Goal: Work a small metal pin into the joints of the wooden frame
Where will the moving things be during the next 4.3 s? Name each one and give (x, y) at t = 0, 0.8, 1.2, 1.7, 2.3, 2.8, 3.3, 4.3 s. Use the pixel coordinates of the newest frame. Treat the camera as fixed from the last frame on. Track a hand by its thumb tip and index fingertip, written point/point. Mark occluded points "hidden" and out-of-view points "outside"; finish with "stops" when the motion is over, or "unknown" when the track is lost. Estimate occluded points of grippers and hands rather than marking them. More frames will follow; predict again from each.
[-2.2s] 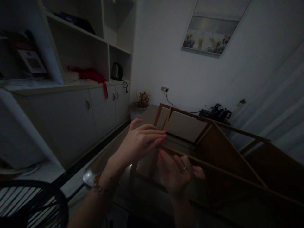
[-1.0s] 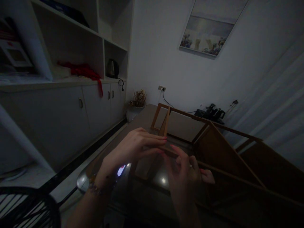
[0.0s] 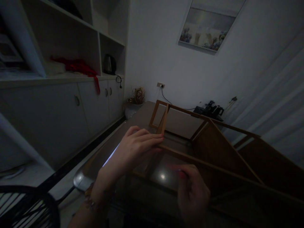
small metal pin (hex key): hidden (161, 152) (160, 153) (159, 152) (159, 152) (158, 156) stops
left hand: (161, 151)/(164, 140) (160, 151)/(164, 140) (159, 151)/(164, 140) (156, 153)/(163, 138) (153, 166)/(152, 162) unknown
right hand: (181, 172)/(175, 169) (162, 166)/(159, 163) (162, 166)/(157, 162) (158, 164)/(154, 161) (158, 167)/(155, 161) (166, 167)/(164, 161) (162, 167)/(156, 179) (155, 169)/(146, 170)

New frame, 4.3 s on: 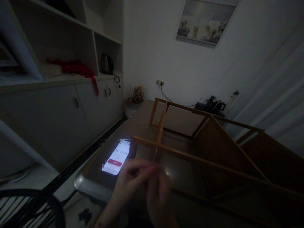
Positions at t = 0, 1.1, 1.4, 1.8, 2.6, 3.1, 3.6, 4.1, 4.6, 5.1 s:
small metal pin (hex key): (155, 156) (156, 152) (157, 151) (156, 152) (155, 153) (156, 152) (153, 160) (153, 157) (148, 159) (151, 158)
left hand: (155, 166)/(156, 169) (152, 161)/(146, 174) (149, 160)/(146, 171) (152, 165)/(147, 161) unknown
right hand: (153, 170)/(145, 171) (156, 175)/(151, 157) (157, 171)/(150, 157) (156, 172)/(152, 158) (159, 170)/(151, 159) (162, 159)/(147, 161) (154, 154)/(144, 159) (157, 152)/(150, 156) (156, 152)/(148, 155) (155, 153)/(145, 153)

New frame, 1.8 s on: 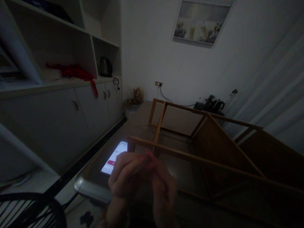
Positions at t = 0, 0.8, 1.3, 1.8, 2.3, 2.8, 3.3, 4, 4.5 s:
small metal pin (hex key): (153, 151) (152, 152) (153, 152) (151, 159) (151, 157) (145, 158) (149, 157) (153, 152) (151, 155)
right hand: (153, 171)/(149, 157) (156, 169)/(148, 158) (159, 158)/(145, 161) (152, 153)/(142, 159) (154, 152)/(147, 155) (153, 151)/(145, 155) (152, 152)/(143, 153) (148, 157)/(138, 160) (150, 160)/(141, 163)

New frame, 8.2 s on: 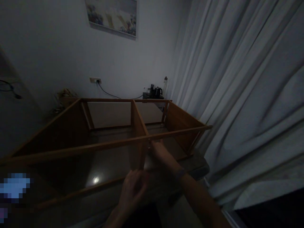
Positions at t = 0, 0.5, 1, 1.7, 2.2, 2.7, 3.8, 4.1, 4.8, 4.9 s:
left hand: (145, 178)/(146, 178) (143, 175)/(145, 175) (144, 149)/(147, 140) (144, 143)/(148, 132) (149, 142)/(148, 134) (149, 140)/(148, 134) (146, 141)/(148, 133) (145, 137)/(148, 133) (147, 138)/(148, 134) (147, 138)/(148, 134)
right hand: (149, 150)/(151, 144) (151, 143)/(151, 142) (156, 148)/(153, 145) (150, 138)/(158, 132) (151, 136)/(156, 135) (163, 143)/(170, 128) (154, 141)/(151, 139) (154, 140)/(150, 138) (159, 158)/(149, 149) (162, 158)/(148, 148)

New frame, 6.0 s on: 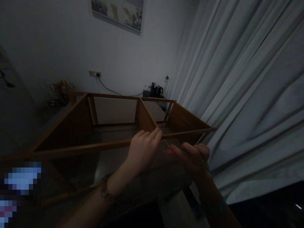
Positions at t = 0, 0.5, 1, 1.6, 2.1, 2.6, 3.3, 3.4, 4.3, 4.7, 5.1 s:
right hand: (169, 150)/(170, 148) (169, 145)/(170, 137) (169, 157)/(164, 152) (171, 149)/(167, 144) (173, 157)/(162, 147) (164, 158)/(166, 154) (174, 152)/(168, 145) (174, 151)/(168, 147) (164, 155)/(165, 146) (167, 146)/(166, 148) (171, 151)/(165, 148)

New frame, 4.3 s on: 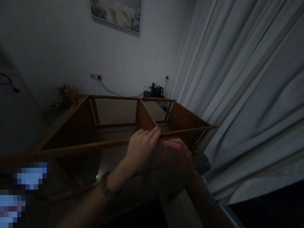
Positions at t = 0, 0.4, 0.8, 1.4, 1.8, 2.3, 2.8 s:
right hand: (162, 153)/(164, 144) (165, 144)/(165, 146) (169, 149)/(164, 146) (167, 144)/(163, 157) (165, 143)/(157, 156) (165, 155)/(162, 149) (162, 146)/(164, 151)

